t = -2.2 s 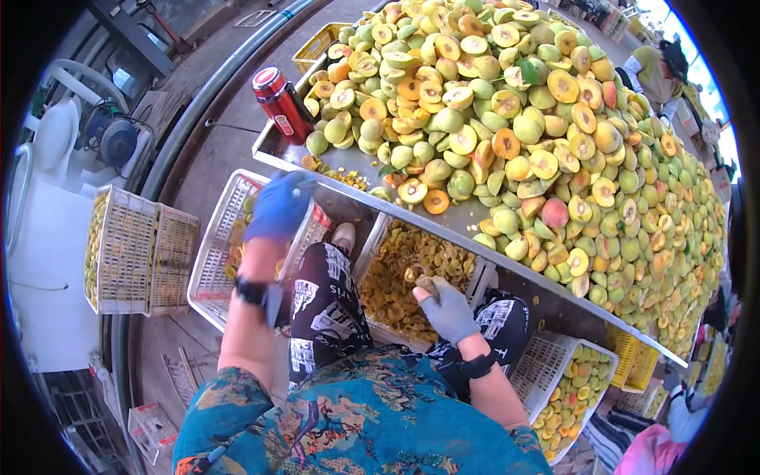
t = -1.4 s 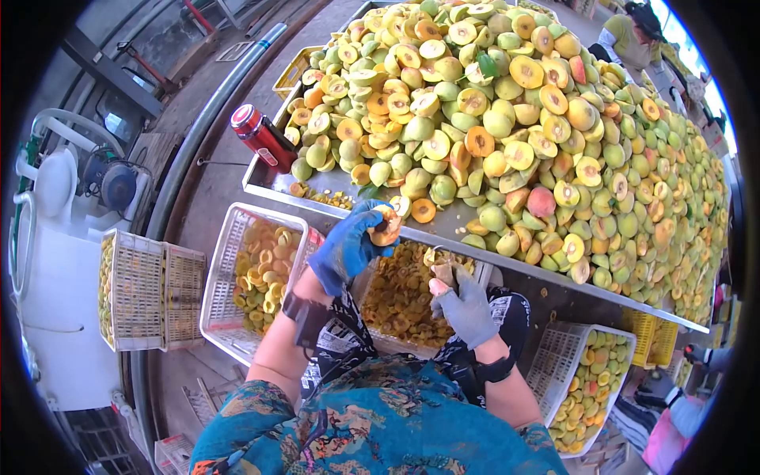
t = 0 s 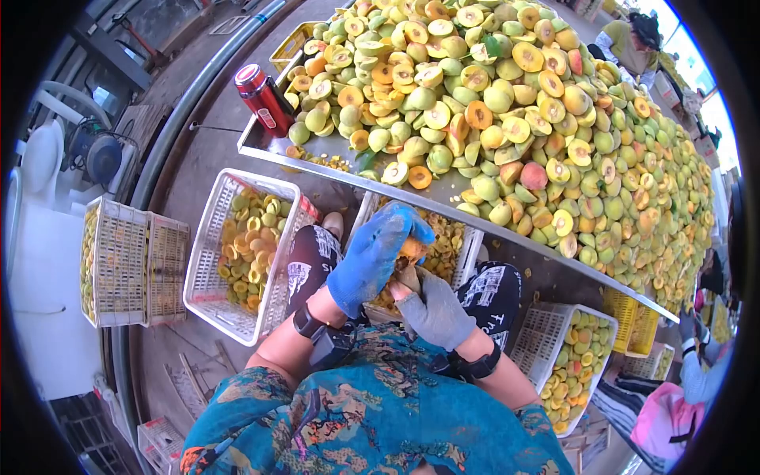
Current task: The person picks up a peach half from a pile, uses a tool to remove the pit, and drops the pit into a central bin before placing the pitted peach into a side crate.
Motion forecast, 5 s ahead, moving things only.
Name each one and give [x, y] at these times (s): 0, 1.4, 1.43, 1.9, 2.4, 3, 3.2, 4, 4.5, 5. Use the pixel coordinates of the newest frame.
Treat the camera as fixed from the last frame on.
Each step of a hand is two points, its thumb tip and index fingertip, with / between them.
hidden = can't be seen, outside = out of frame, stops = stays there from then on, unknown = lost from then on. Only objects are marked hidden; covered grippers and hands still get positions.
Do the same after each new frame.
wooden-handled pitting tool: [407, 277] [426, 265] [427, 265] [428, 265] [426, 257] [430, 240] [416, 243] [412, 275] [412, 284] [416, 298]
orange peach half: [410, 249] [407, 250] [408, 250] [348, 211] hidden hidden hidden hidden hidden hidden
yellow peach half: [395, 173] [395, 173] [395, 173] [395, 173] [395, 173] [401, 182] [401, 212] [405, 248] [409, 257] [410, 246]
left hand: [402, 219]/[423, 236] [389, 256]/[405, 236] [389, 255]/[405, 237] [339, 217]/[330, 213] [373, 173]/[369, 157] [399, 175]/[396, 155] [413, 219]/[404, 174] [378, 235]/[408, 226] [391, 224]/[422, 247] [379, 201]/[425, 230]
right hand: [391, 287]/[392, 292] [418, 275]/[428, 273] [419, 275]/[428, 274] [422, 274]/[435, 271] [424, 267]/[431, 250] [418, 256]/[432, 243] [403, 261]/[421, 241] [399, 294]/[408, 273] [407, 299]/[413, 276] [402, 326]/[395, 320]

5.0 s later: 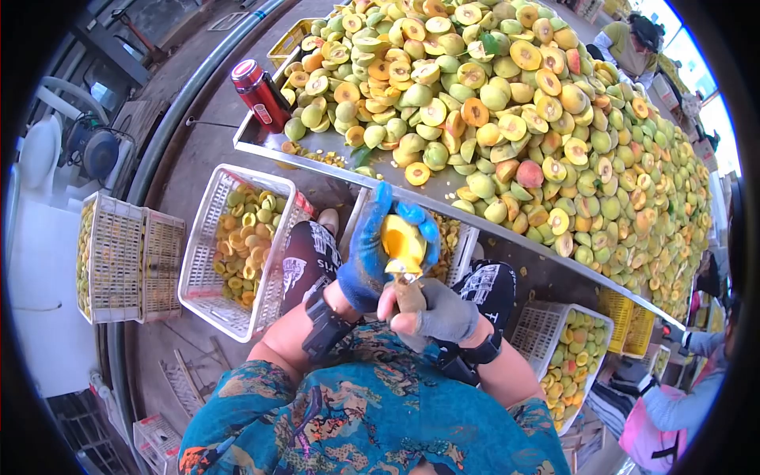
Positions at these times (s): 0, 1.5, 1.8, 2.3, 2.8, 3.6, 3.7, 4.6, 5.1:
wooden-handled pitting tool: [408, 294] [422, 260] [444, 257] [420, 249] [406, 270] [416, 273] [414, 275] [406, 296] [422, 248]
orange peach half: [417, 173] [417, 173] [428, 174] [411, 220] [397, 239] [412, 247] [409, 248] [403, 225] [396, 246]
left hand: [372, 195]/[417, 225] [391, 172]/[383, 160] [428, 179]/[422, 162] [392, 190]/[419, 199] [357, 194]/[422, 217] [375, 209]/[432, 225] [373, 207]/[430, 227] [412, 218]/[412, 205] [395, 250]/[395, 225]
right hand: [394, 322]/[387, 317] [415, 266]/[423, 266] [430, 265]/[441, 256] [408, 257]/[419, 247] [387, 280]/[406, 267] [394, 283]/[412, 261] [394, 286]/[409, 264] [403, 310]/[399, 297] [413, 259]/[427, 239]

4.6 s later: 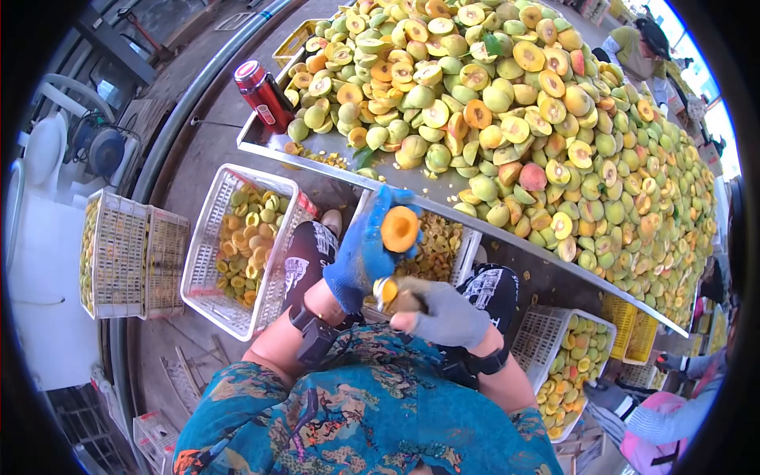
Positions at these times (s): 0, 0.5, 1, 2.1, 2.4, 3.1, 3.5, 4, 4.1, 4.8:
wooden-handled pitting tool: [403, 299] [421, 251] [401, 244] [415, 245] [408, 241] [383, 280] [383, 294] [384, 290] [382, 293] [410, 259]
orange peach half: [400, 228] [393, 249] [361, 255] hidden hidden hidden hidden hidden hidden hidden
yellow peach half: hidden hidden hidden hidden [375, 200] [364, 256] [371, 271] [378, 244] [383, 233] [378, 254]
left hand: [410, 220]/[410, 208] [393, 253]/[393, 227] [351, 232]/[351, 237] [382, 161]/[377, 146] [383, 188]/[386, 172] [323, 217]/[388, 233] [353, 221]/[392, 270] [367, 195]/[389, 227] [368, 194]/[393, 215] [378, 239]/[380, 236]
right hand: [399, 313]/[395, 300] [411, 262]/[425, 242] [396, 255]/[408, 245] [404, 250]/[415, 236] [397, 252]/[409, 240] [370, 296]/[385, 276] [366, 313]/[374, 309] [373, 304]/[380, 289] [376, 305]/[380, 285] [399, 269]/[411, 248]

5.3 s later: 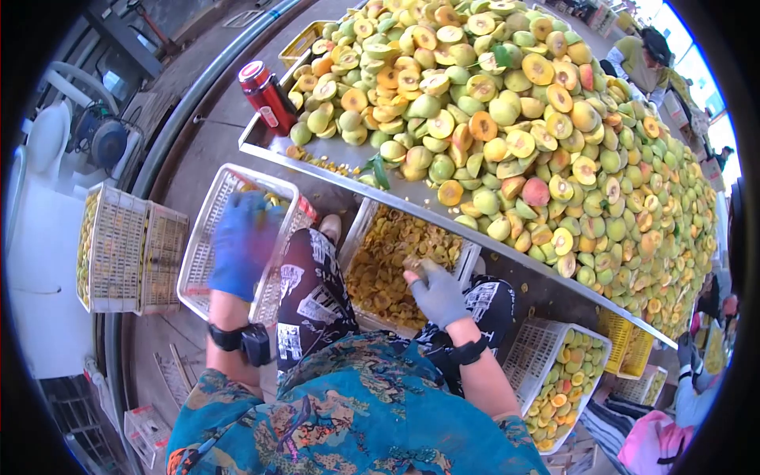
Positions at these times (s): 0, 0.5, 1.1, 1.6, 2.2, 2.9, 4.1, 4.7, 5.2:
wooden-handled pitting tool: [416, 267] [434, 281] [428, 260] [403, 280] [406, 303] [439, 259] [409, 265] [409, 279] [423, 264]
golden peach half: [450, 192] [459, 193] [417, 228] [394, 253] [409, 276] [407, 258] hidden hidden hidden
left hand: [275, 221]/[265, 214] [454, 198]/[455, 175] [429, 228]/[424, 203] [370, 238]/[408, 229] [400, 234]/[428, 264] [397, 266]/[400, 220] [257, 205]/[241, 181] [351, 121]/[341, 112] [417, 159]/[406, 142]
right hand: [410, 275]/[419, 268] [423, 290]/[440, 273] [417, 272]/[428, 260] [385, 291]/[409, 277] [394, 316]/[393, 326] [419, 270]/[418, 262] [404, 275]/[414, 267] [402, 287]/[412, 277] [414, 275]/[423, 266]

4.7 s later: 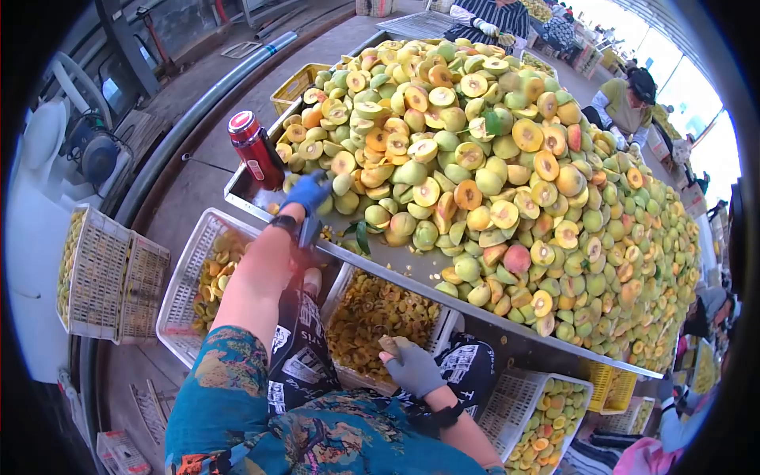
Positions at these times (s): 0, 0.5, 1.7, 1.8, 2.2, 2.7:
wooden-handled pitting tool: [389, 346] [404, 335] [381, 382] [381, 381] [370, 389] [396, 349]
yellow-green peach half: hidden [390, 230] [380, 367] [381, 370] [385, 341] [365, 346]
left hand: [338, 182]/[327, 170] [402, 236]/[391, 215] [367, 332]/[396, 348] [382, 343]/[396, 358] [378, 304]/[402, 321] [365, 337]/[369, 324]
right hand: [383, 354]/[393, 343] [395, 346]/[404, 336] [364, 394]/[373, 391] [364, 395]/[372, 396] [363, 404]/[359, 396] [384, 359]/[401, 341]

